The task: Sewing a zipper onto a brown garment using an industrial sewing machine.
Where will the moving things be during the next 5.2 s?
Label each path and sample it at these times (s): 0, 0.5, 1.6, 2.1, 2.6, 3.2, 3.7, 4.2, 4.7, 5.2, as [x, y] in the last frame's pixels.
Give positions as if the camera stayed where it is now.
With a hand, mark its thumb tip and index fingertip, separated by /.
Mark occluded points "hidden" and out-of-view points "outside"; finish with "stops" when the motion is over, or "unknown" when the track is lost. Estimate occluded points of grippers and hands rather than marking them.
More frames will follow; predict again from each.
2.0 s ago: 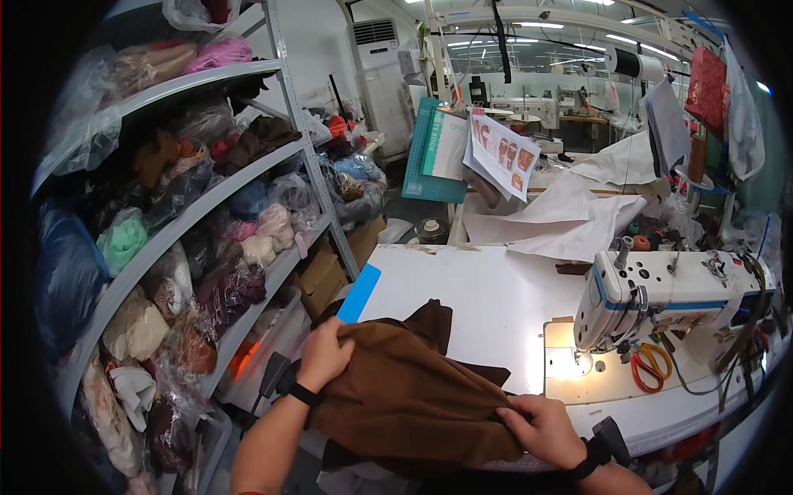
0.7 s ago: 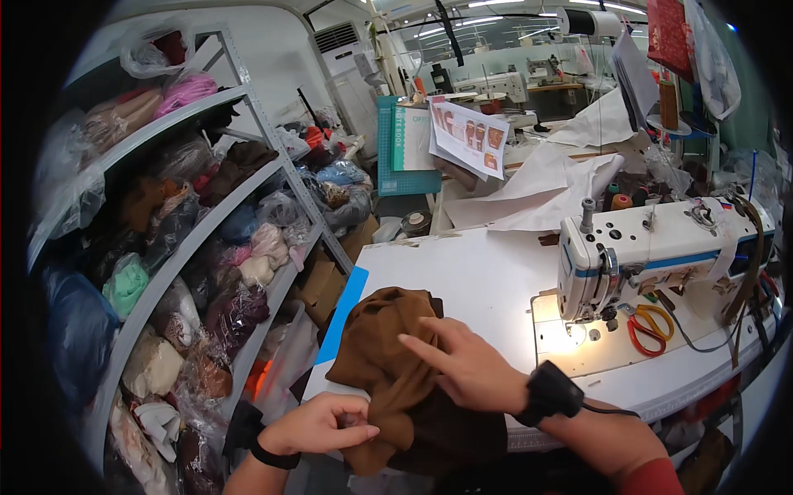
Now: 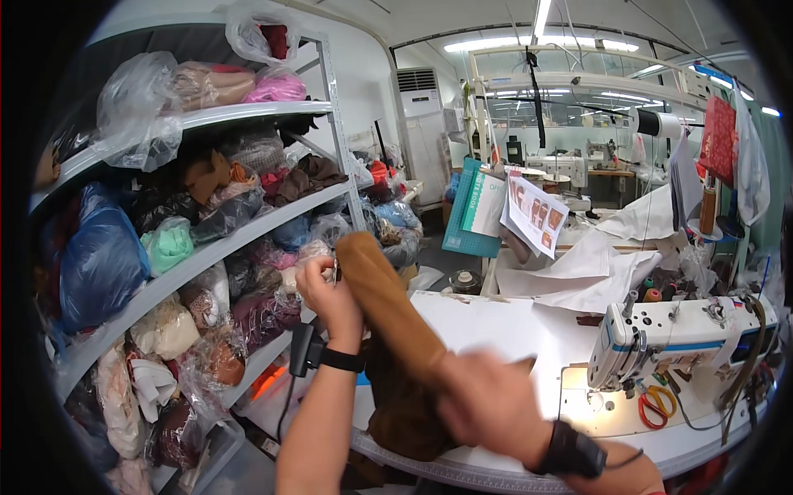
brown garment with attached zipper: [399, 353] [444, 427] [456, 423] stops
small dark thread snips: [335, 270] [428, 443] [493, 456] [497, 456] [502, 455] [500, 456] [498, 454] [500, 456] stops
left hand: [344, 273]/[334, 276] [464, 436]/[422, 387] [499, 463]/[502, 454] [510, 465]/[512, 460] [495, 440]/[511, 441] [514, 463]/[519, 456] [509, 455]/[518, 452] [500, 444]/[513, 444] [503, 445]/[515, 445] [499, 452]/[510, 455]
right hand: [439, 404]/[428, 371] [481, 418]/[478, 403] [526, 436]/[519, 439] [538, 429]/[531, 434] [534, 436]/[526, 445] [527, 437]/[521, 450] [526, 443]/[519, 452] stops

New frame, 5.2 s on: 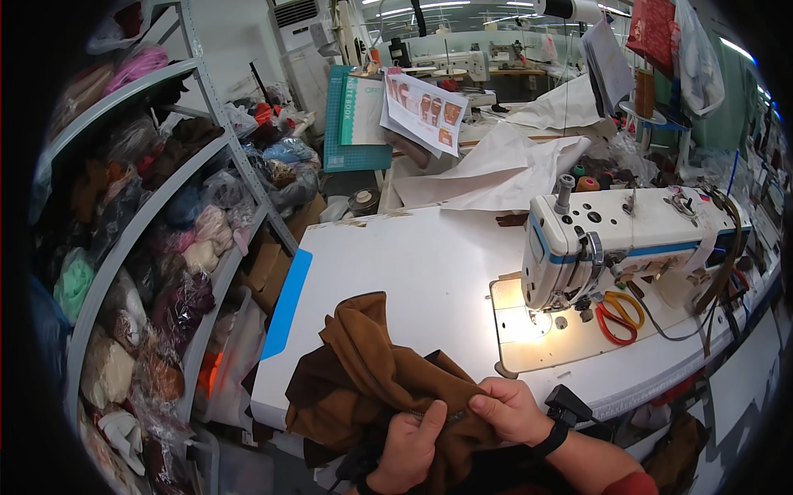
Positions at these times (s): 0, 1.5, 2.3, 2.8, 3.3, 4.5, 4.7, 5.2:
brown garment with attached zipper: [379, 381] [390, 382] [399, 421] hidden hidden outside stops
two-tone brown garment piece: hidden hidden hidden [699, 468] [699, 468] [699, 468] [708, 448] hidden
left hand: [438, 410]/[453, 409] [448, 433]/[450, 414] [292, 441]/[284, 420] outside/[584, 438] [562, 465]/[590, 427] [522, 452]/[526, 446] [508, 453]/[511, 431] [604, 472]/[625, 446]
right hand: [472, 402]/[465, 408] [481, 374]/[477, 384] [547, 317]/[525, 335] unknown

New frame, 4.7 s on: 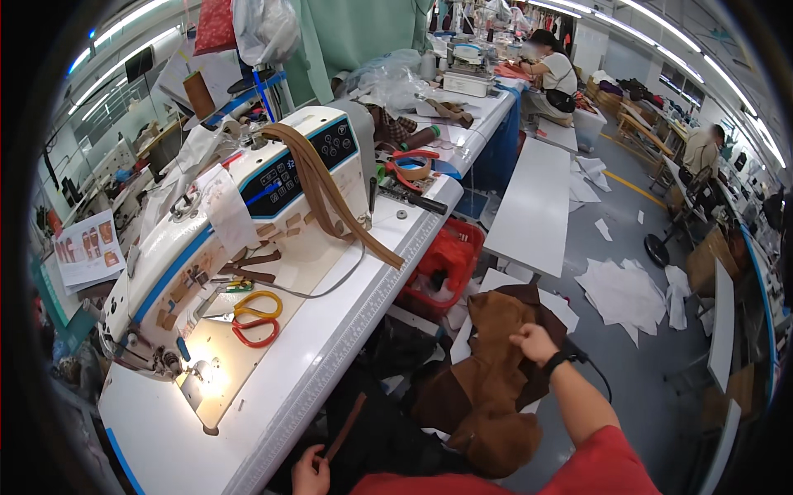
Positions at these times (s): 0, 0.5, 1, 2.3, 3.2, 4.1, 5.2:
two-tone brown garment piece: [511, 324] [571, 198] hidden [121, 467] [122, 474] hidden [118, 437]
left hand: [332, 463]/[317, 446] [350, 459]/[339, 430] [359, 411]/[305, 350] unknown
right hand: [509, 339]/[517, 340] [670, 115]/[642, 72] unknown

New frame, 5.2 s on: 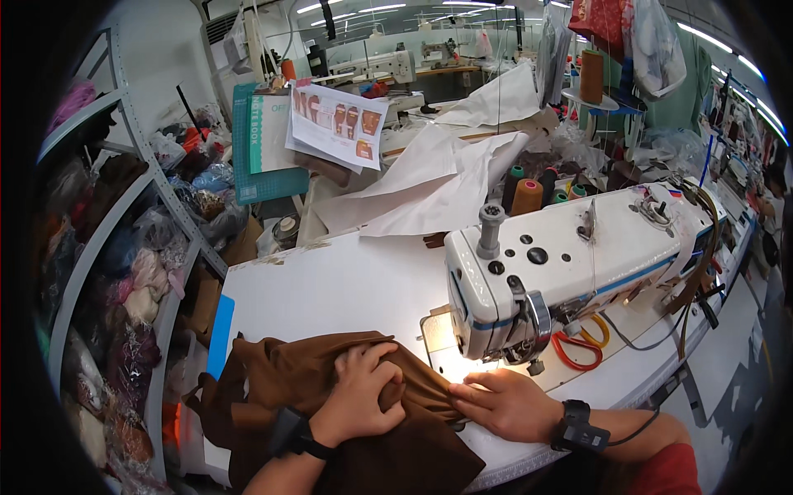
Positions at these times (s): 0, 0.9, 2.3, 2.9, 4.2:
two-tone brown garment piece: [347, 415] [368, 385] [386, 353] [388, 357] [405, 366]
left hand: [400, 403]/[396, 382] [314, 463]/[269, 402] [473, 408]/[432, 371] [473, 395]/[456, 385] [473, 437]/[438, 395]
right hand: [477, 415]/[457, 402] [483, 454]/[466, 423] [506, 350]/[500, 338] [486, 455]/[473, 439] [518, 411]/[521, 391]

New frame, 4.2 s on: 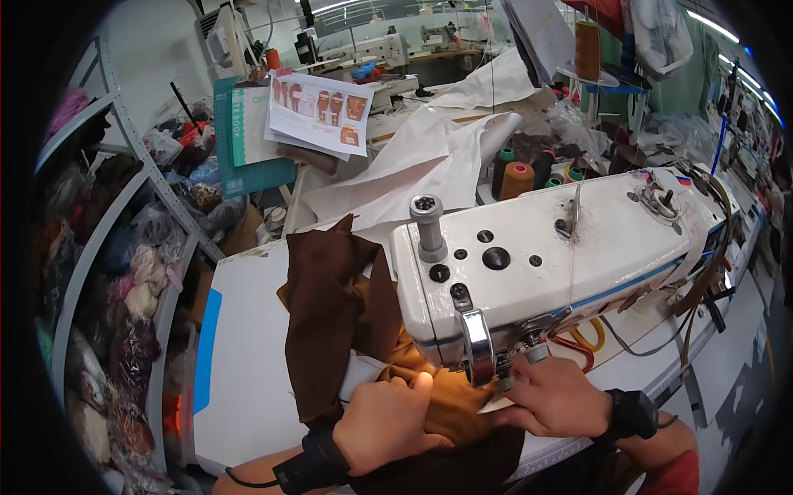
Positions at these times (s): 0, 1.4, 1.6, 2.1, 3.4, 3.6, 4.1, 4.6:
two-tone brown garment piece: [378, 365] [398, 368] [393, 368] [378, 358] stops
left hand: [449, 442]/[414, 396] [450, 457]/[448, 415] [460, 457]/[456, 414] [468, 457]/[463, 414] stops
right hand: [494, 420]/[500, 397] [618, 328]/[621, 310] [620, 328]/[626, 310] [560, 385]/[549, 373] [493, 412]/[453, 396] [498, 411]/[460, 388] [498, 409]/[467, 388] [585, 367]/[565, 352]

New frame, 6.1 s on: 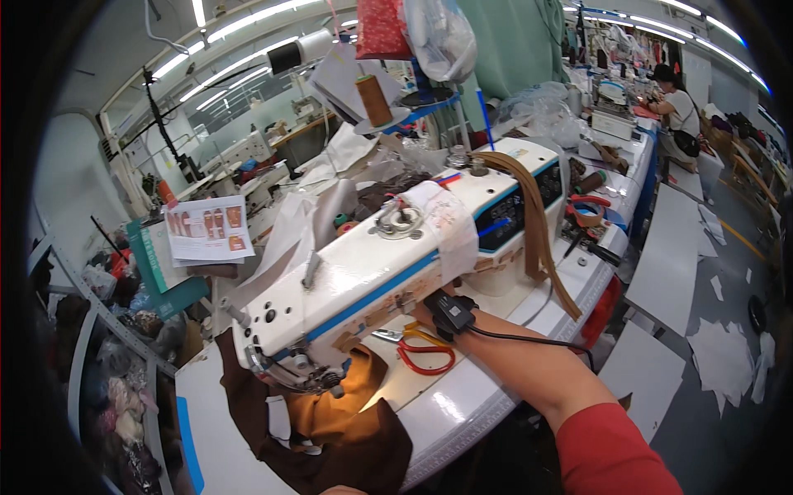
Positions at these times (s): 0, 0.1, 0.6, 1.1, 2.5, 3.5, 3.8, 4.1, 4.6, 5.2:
two-tone brown garment piece: [328, 427] [328, 427] [284, 422] [291, 408] stops
brown zipper: hidden hidden [366, 378] [388, 450] [277, 438] stops
left hand: outside outside [374, 430]/[397, 417] [355, 453]/[371, 441] [337, 432]/[341, 419] [344, 433]/[346, 423] [340, 429]/[344, 419] [341, 434]/[346, 423] stops
right hand: [395, 279]/[394, 271] [393, 278]/[391, 267] [423, 398]/[427, 386] outside [377, 411]/[357, 408] [382, 421]/[370, 414] [377, 415]/[372, 405] [383, 463]/[378, 441] [380, 420]/[366, 417] [367, 416]/[365, 410]

